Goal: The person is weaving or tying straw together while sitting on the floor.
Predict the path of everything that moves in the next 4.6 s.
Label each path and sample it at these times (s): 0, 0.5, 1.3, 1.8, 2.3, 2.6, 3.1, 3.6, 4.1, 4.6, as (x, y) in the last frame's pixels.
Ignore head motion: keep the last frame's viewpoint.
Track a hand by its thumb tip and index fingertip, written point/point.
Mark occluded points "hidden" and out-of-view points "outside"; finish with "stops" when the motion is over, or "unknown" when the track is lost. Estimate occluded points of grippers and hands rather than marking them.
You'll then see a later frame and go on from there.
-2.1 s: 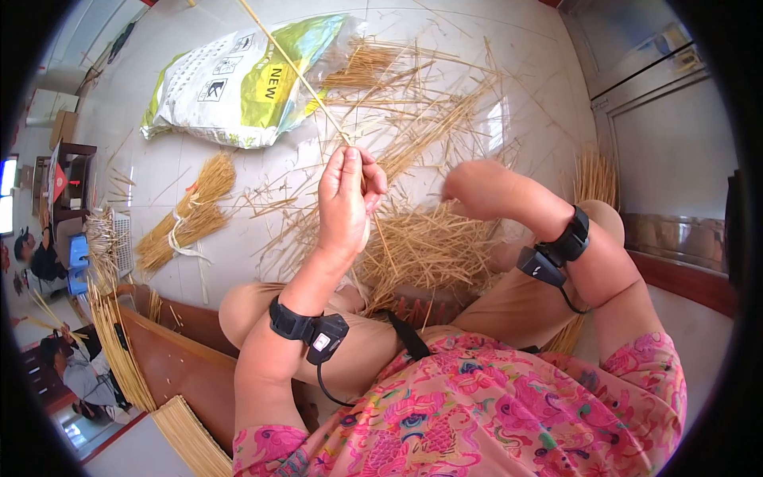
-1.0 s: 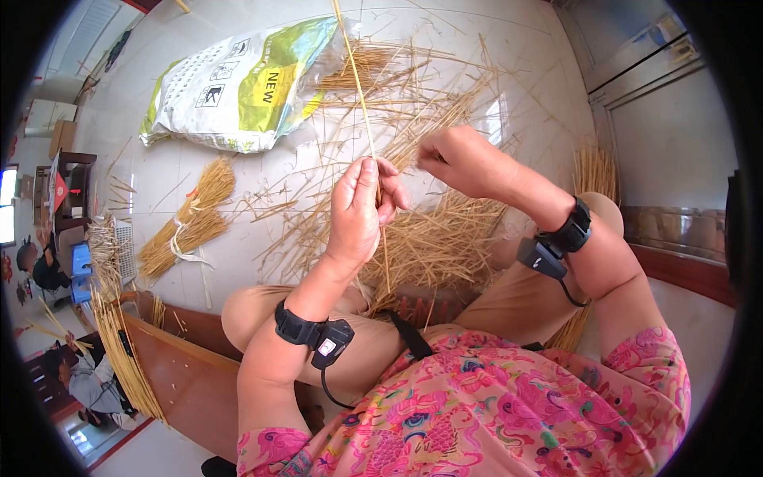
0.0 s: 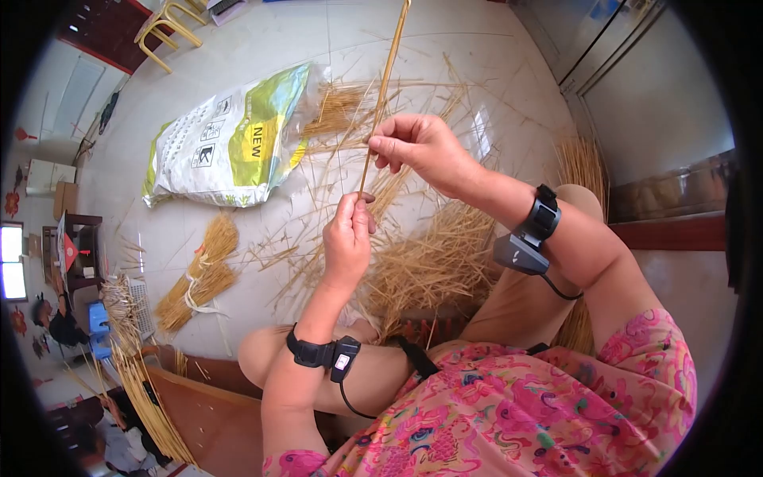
long straw stalk: (383, 95) (387, 88) (401, 121) (399, 127) (405, 129) (399, 130) (403, 127) (396, 130) (408, 129) (402, 128)
left hand: (362, 205)/(368, 199) (342, 197)/(343, 180) (355, 194)/(351, 191) (359, 195)/(355, 192) (363, 197)/(361, 192) (360, 195)/(357, 190) (362, 197)/(361, 191) (359, 195)/(358, 194) (364, 197)/(361, 197) (358, 195)/(358, 195)
right hand: (373, 142)/(373, 147) (386, 120)/(384, 123) (362, 185)/(365, 188) (365, 187)/(369, 191) (370, 189)/(373, 192) (370, 190)/(371, 193) (370, 190)/(374, 191) (367, 190)/(369, 190) (370, 192)/(371, 191) (369, 186)/(370, 185)

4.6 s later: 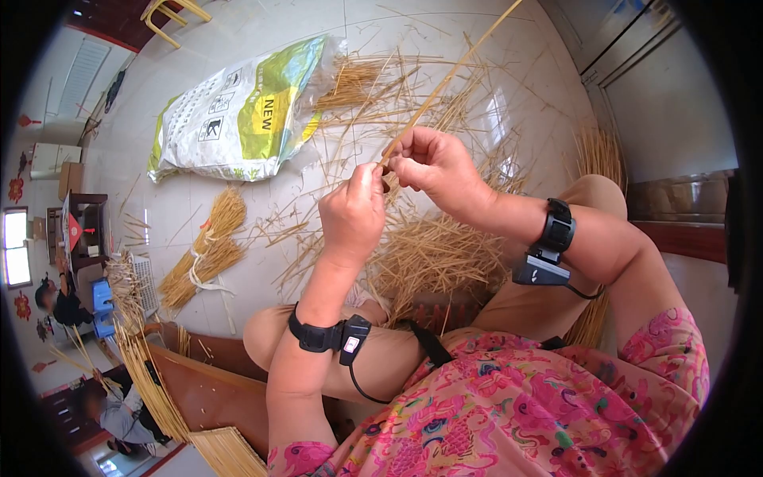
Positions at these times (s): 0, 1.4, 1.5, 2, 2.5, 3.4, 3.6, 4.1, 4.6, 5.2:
long straw stalk: (430, 100) (406, 94) (416, 92) (415, 91) (420, 91) (423, 91) (425, 91) (405, 90) (410, 91) (427, 92)
left hand: (378, 171)/(378, 171) (361, 170)/(363, 169) (364, 172)/(367, 169) (360, 171)/(357, 170) stops
right hand: (392, 162)/(393, 161) (392, 134)/(385, 134) (399, 113)/(394, 119) (411, 109)/(404, 116) (416, 106)/(411, 113) (420, 105)/(413, 111) (419, 108)/(413, 113) (405, 161)/(405, 167) (395, 135)/(392, 138) (408, 123)/(405, 134)

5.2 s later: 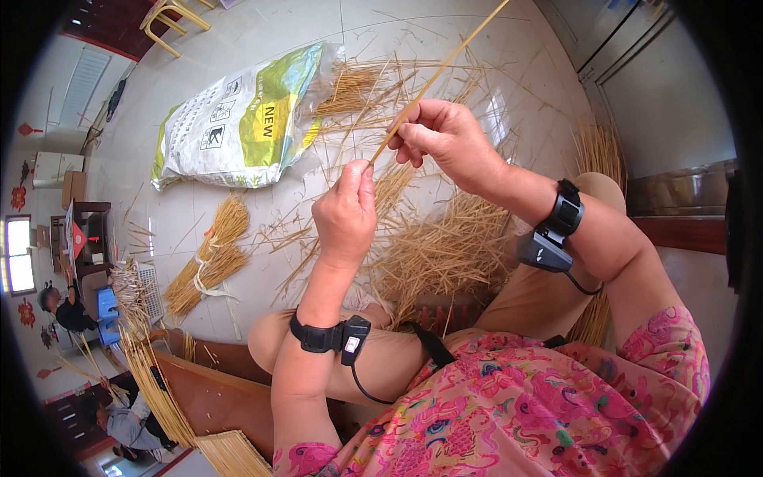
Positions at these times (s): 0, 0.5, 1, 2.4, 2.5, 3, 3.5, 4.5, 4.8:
long straw stalk: (420, 95) (424, 101) (411, 99) (402, 100) (405, 98) (408, 100) (406, 99) (306, 98) (302, 67)
left hand: (369, 172)/(366, 167) (365, 175)/(366, 168) (367, 173)/(370, 177) (371, 172)/(372, 170) (370, 170)/(368, 167) (377, 175)/(376, 174) (379, 179)/(379, 172) (332, 161)/(348, 168) (335, 161)/(349, 165)
right hand: (401, 127)/(398, 137) (391, 188)/(402, 196) (383, 153)/(382, 156) (381, 153)/(386, 158) (385, 143)/(389, 151) (391, 147)/(390, 152) (391, 156)/(396, 167) (378, 249)/(389, 250) (381, 192)/(381, 186)

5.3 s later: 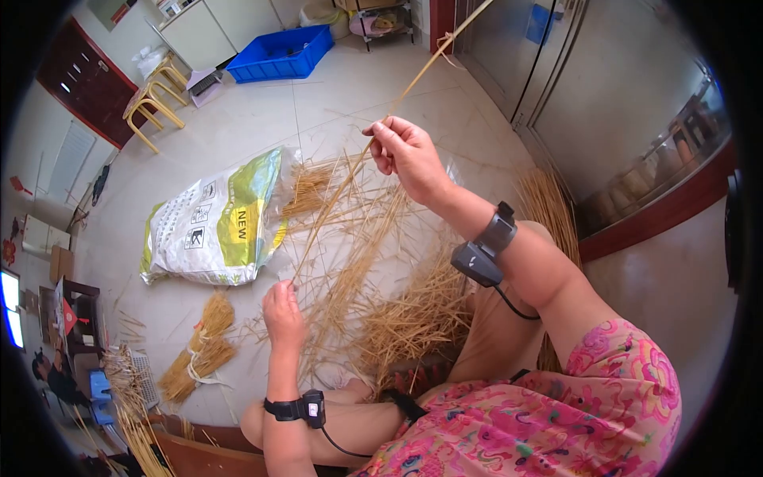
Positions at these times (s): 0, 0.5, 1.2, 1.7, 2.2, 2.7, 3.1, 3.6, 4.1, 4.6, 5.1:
long straw stalk: (364, 155) (358, 211) (346, 209) (346, 205) (350, 205) (344, 206) (343, 206) (345, 205) (349, 202) (340, 206) (340, 202)
left hand: (292, 291)/(288, 282) (314, 272)/(308, 261) (316, 269)/(312, 264) (318, 268)/(316, 263) (321, 266)/(320, 263) (321, 267)/(320, 261) (321, 266)/(319, 264) (324, 266)/(322, 266) (322, 265)/(319, 266) (321, 265)/(328, 271) (321, 265)/(321, 269)
right hand: (376, 128)/(367, 138) (320, 263)/(308, 265) (322, 255)/(320, 260) (322, 255)/(326, 262) (327, 255)/(326, 257) (327, 254)/(328, 258) (326, 255)/(328, 259) (328, 255)/(327, 258) (329, 255)/(331, 260) (328, 254)/(326, 258) (325, 252)/(326, 254)

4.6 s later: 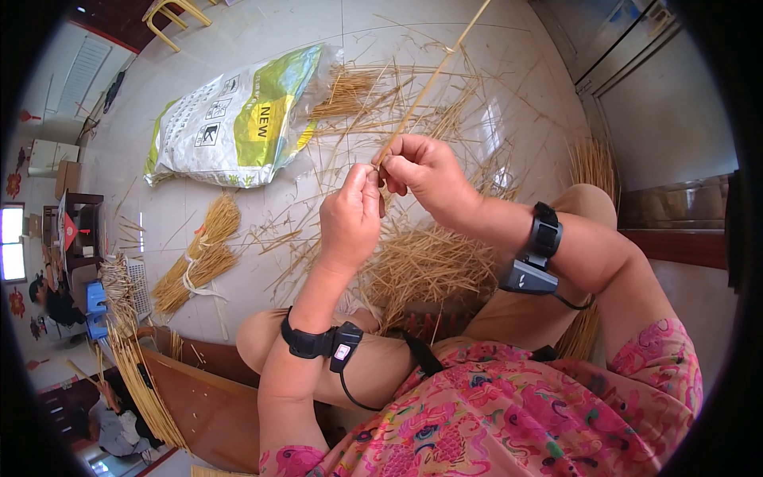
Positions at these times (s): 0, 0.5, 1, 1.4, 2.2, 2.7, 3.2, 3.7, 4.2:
long straw stalk: (414, 105) (414, 100) (408, 98) (411, 98) (402, 98) (403, 94) (414, 99) (399, 94) (408, 95)
left hand: (372, 175)/(377, 185) (371, 175)/(369, 181) (357, 182)/(356, 185) (352, 181)/(349, 187) (348, 181)/(348, 182) (351, 180)/(351, 175) (362, 183)/(363, 191) (353, 181)/(356, 187) (358, 178)/(357, 182)
right hand: (385, 162)/(382, 167) (383, 159)/(383, 162) (433, 74)/(425, 75) (439, 66)/(430, 78) (417, 79)/(412, 84) (418, 84)/(411, 88) (425, 86)/(426, 96) (417, 219)/(428, 214) (398, 111)/(397, 118)

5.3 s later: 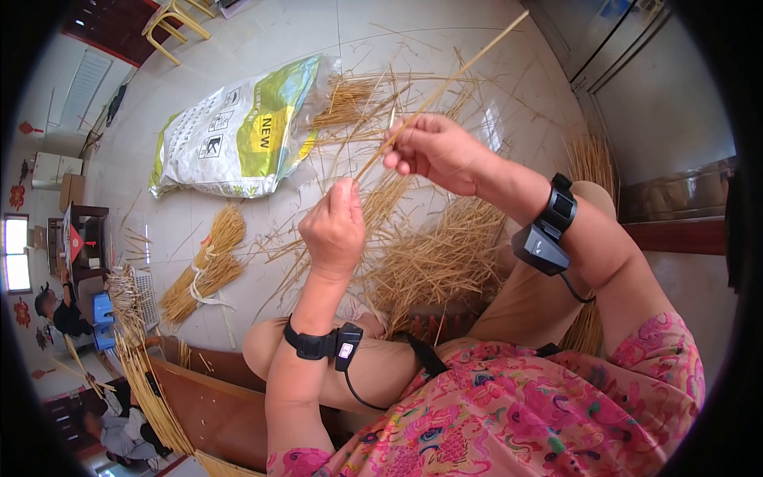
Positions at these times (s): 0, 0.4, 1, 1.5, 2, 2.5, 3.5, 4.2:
long straw stalk: (420, 110) (395, 108) (407, 106) (421, 109) (391, 108) (402, 109) stops
left hand: (354, 186)/(349, 184) (352, 184)/(348, 185) (352, 184)/(351, 185) (358, 186)/(355, 185) (355, 186)/(355, 190) (363, 185)/(365, 200) (360, 185)/(358, 185) (360, 187)/(358, 184)
right hand: (394, 133)/(387, 142) (383, 178)/(383, 176) (396, 128)/(385, 134) (391, 141)/(390, 153) (380, 146)/(381, 152) (391, 133)/(392, 144) (378, 158)/(376, 161) (385, 150)/(372, 158)

